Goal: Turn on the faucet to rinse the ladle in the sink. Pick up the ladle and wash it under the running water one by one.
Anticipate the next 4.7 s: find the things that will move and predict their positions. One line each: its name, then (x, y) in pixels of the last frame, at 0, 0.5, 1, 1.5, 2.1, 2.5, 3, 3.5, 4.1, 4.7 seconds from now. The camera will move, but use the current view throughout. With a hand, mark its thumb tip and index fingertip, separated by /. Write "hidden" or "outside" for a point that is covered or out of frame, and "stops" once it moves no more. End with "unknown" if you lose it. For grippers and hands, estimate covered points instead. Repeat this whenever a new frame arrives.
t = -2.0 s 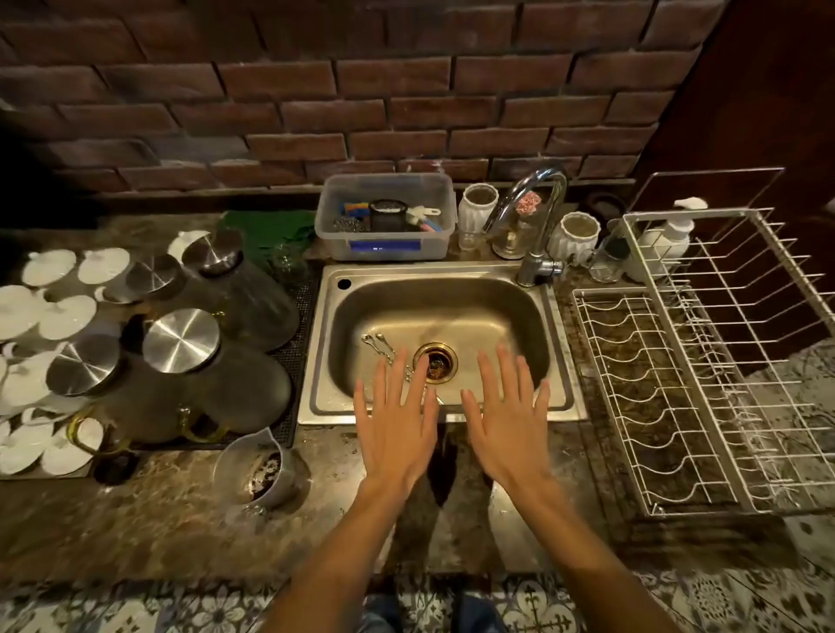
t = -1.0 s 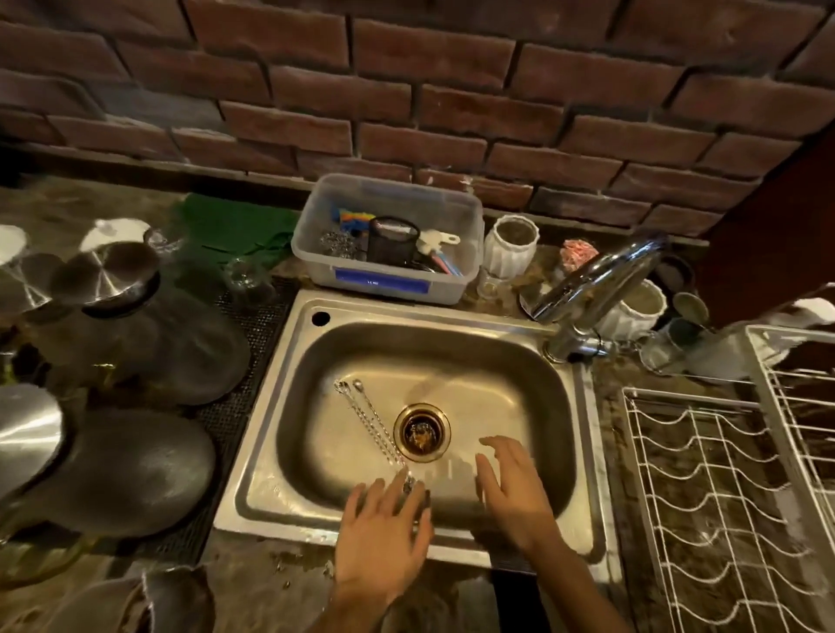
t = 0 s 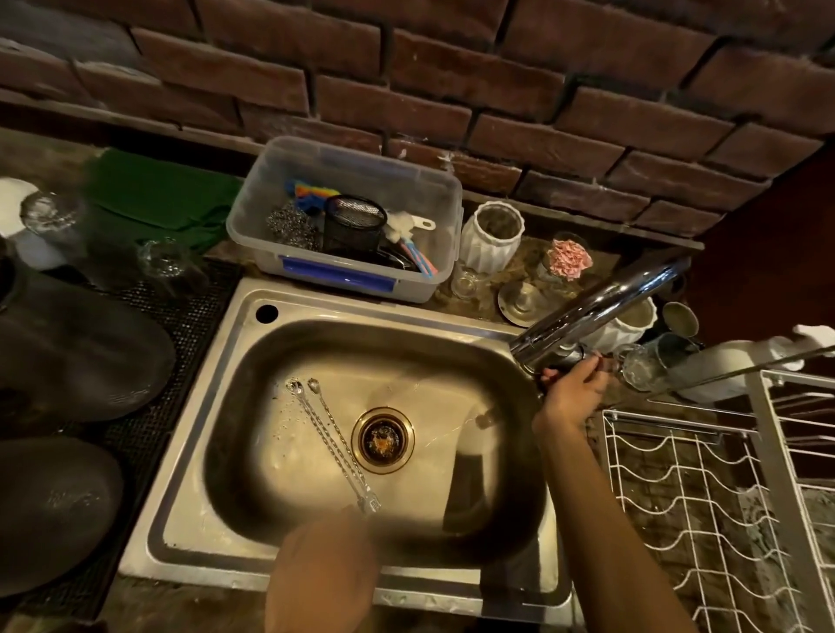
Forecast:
left hand: (366, 564)/(362, 542) (362, 567)/(362, 545) (367, 562)/(363, 544) (368, 564)/(364, 540) (368, 562)/(364, 540) (368, 562)/(365, 538) (367, 561)/(363, 544) (365, 550)/(366, 508) (303, 475)/(318, 469) (294, 450)/(306, 443)
right hand: (594, 359)/(589, 353) (603, 352)/(595, 374) (601, 349)/(585, 365) (603, 349)/(590, 372) (604, 350)/(593, 372) (606, 350)/(595, 373) (596, 353)/(582, 363) (509, 433)/(491, 426) (354, 467)/(342, 460) (340, 436)/(344, 444)

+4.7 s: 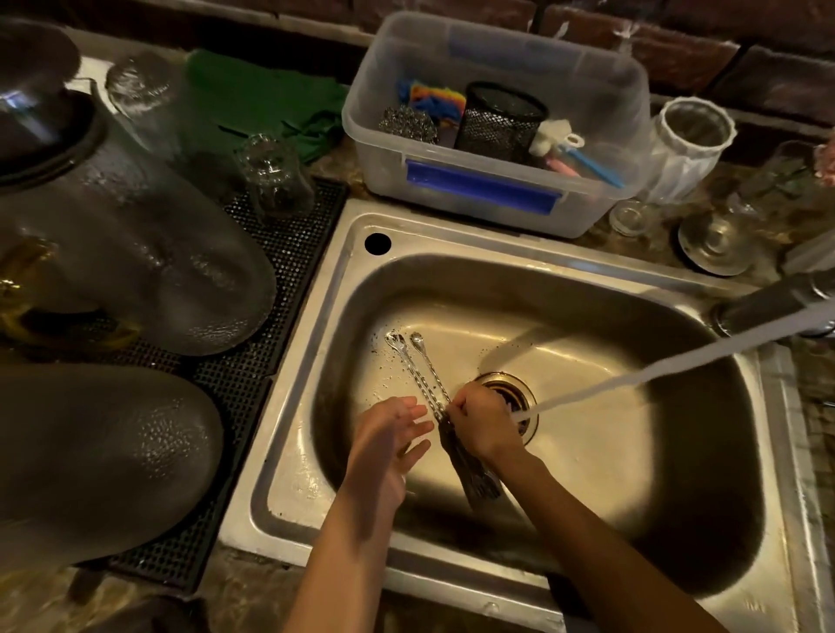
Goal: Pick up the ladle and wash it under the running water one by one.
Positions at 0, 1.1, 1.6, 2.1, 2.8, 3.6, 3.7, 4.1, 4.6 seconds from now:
twisted metal bar spoon: (454, 411) (522, 419) (541, 447) (586, 486) (615, 505) (616, 511) (620, 515) (594, 479) (564, 438)
left hand: (409, 412)/(420, 405) (525, 415)/(522, 391) (527, 421)/(533, 405) (553, 441)/(560, 422) (564, 443)/(569, 418) (535, 406)/(551, 408) (530, 405)/(549, 407) (542, 402)/(550, 392) (544, 405)/(560, 395)
right hand: (452, 401)/(455, 412) (520, 417)/(507, 422) (544, 450)/(521, 439) (599, 498)/(573, 475) (658, 548)/(641, 555) (673, 567)/(663, 585) (680, 577)/(666, 585) (635, 527)/(624, 529) (589, 468)/(578, 456)

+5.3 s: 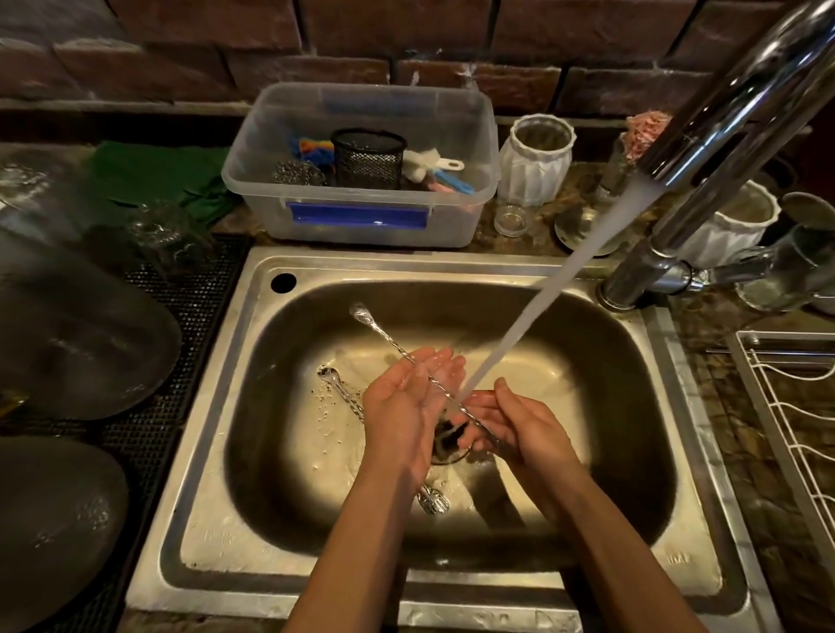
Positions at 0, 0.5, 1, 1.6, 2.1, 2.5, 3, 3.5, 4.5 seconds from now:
twisted metal bar spoon: (437, 385) (412, 350) (396, 341) (436, 387) (465, 413) (499, 430) (536, 461) (548, 484) (439, 354)
left hand: (426, 366)/(435, 351) (398, 333)/(407, 318) (392, 323)/(389, 312) (442, 372)/(426, 357) (446, 393)/(452, 382) (456, 391)/(470, 381) (476, 399)/(480, 384) (445, 381)/(469, 376) (451, 366)/(466, 350)
right hand: (497, 377)/(457, 402) (477, 352)/(433, 372) (472, 338)/(415, 368) (509, 372)/(453, 407) (498, 429)/(497, 463) (536, 452)/(533, 498) (568, 485)/(562, 532) (580, 523)/(562, 541) (470, 409)/(452, 411)

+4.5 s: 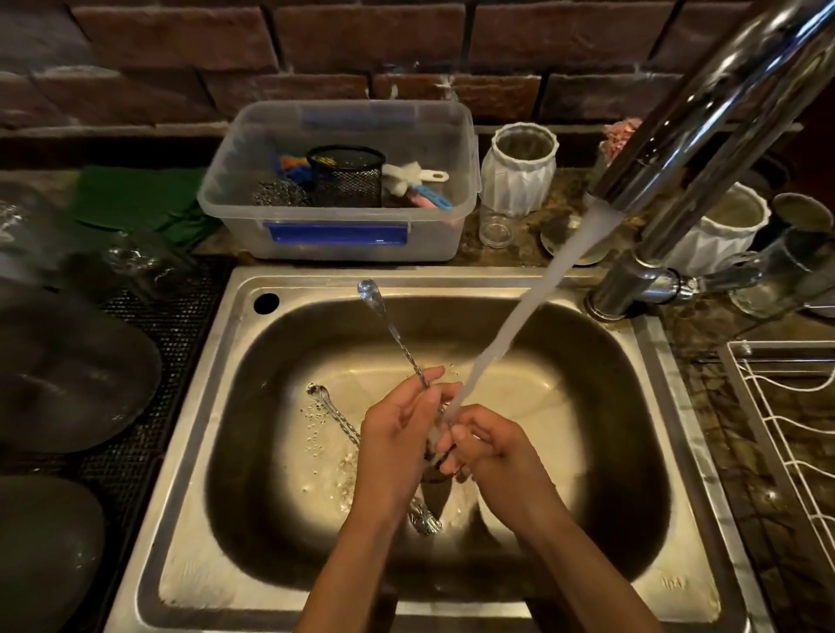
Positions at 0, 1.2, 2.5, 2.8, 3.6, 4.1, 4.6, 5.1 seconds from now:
twisted metal bar spoon: (420, 376) (475, 420) (498, 445) stops
twisted metal bar spoon: (357, 437) (357, 437) (357, 437) (363, 459) (405, 426) (440, 449) (452, 456) (474, 474)
left hand: (433, 387)/(449, 369) (432, 450)/(448, 455) (310, 465)/(326, 451) (313, 462)/(330, 451) (364, 453)/(376, 446) (431, 431)/(438, 414) (425, 430)/(440, 418) (430, 436)/(445, 423)
right hand: (456, 430)/(436, 433) (482, 430)/(478, 426) (366, 446)/(363, 457) (377, 449)/(371, 467) (412, 439)/(406, 443) (439, 442)/(431, 443) (457, 451)/(448, 462) (486, 479)/(480, 485)

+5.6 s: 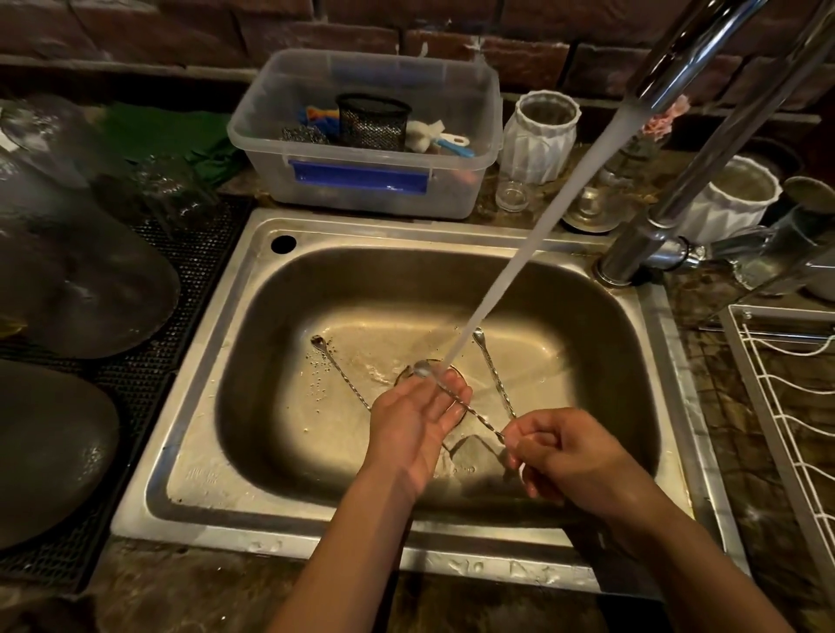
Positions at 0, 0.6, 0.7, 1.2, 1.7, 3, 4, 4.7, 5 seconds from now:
twisted metal bar spoon: (496, 432) (518, 429) (521, 428) (524, 424) (478, 384) (401, 290) (395, 312) (453, 373) (473, 396)
left hand: (441, 377)/(448, 366) (474, 391)/(463, 361) (473, 386)/(460, 357) (434, 349)/(454, 347) (449, 346)/(464, 334) (410, 291)/(416, 269) (415, 307)/(406, 296) (443, 349)/(454, 352) (438, 358)/(450, 356)
right hand: (509, 438)/(506, 455) (560, 455)/(558, 475) (564, 457)/(557, 470) (565, 459)/(555, 464) (507, 416)/(494, 411) (460, 337)/(437, 328) (460, 348)/(440, 345) (490, 404)/(473, 395) (519, 436)/(498, 423)

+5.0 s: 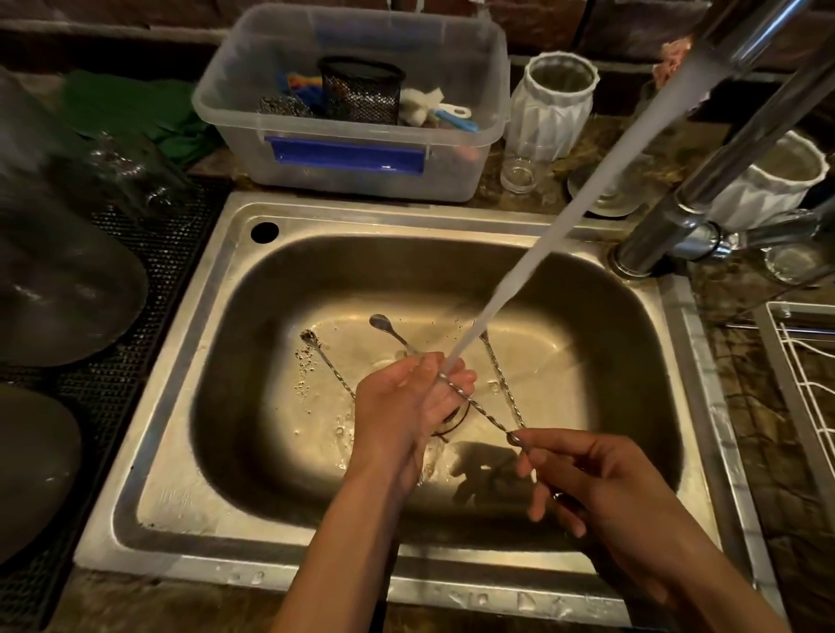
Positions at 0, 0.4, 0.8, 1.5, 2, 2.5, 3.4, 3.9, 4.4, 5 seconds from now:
twisted metal bar spoon: (476, 406) (494, 420) (500, 423) (464, 413) (437, 390) (516, 388) (517, 400) stops
twisted metal bar spoon: (355, 397) (355, 397) (355, 397) (355, 397) (355, 397) (355, 397) (349, 399) (364, 399) (389, 376) (429, 392)
left hand: (438, 361)/(450, 358) (435, 354)/(448, 353) (445, 369)/(448, 354) (434, 366)/(446, 356) (430, 372)/(449, 362) (396, 383)/(405, 381) (312, 390)/(318, 375) (331, 400)/(342, 377) (389, 364)/(414, 371) (437, 379)/(451, 375)
right hand: (528, 451)/(504, 437) (562, 481)/(540, 484) (576, 474)/(549, 487) (485, 434)/(480, 441) (440, 401)/(438, 405) (534, 396)/(524, 399) (355, 399)/(371, 411) (372, 403)/(381, 405) (398, 382)/(392, 396) (436, 399)/(439, 395)

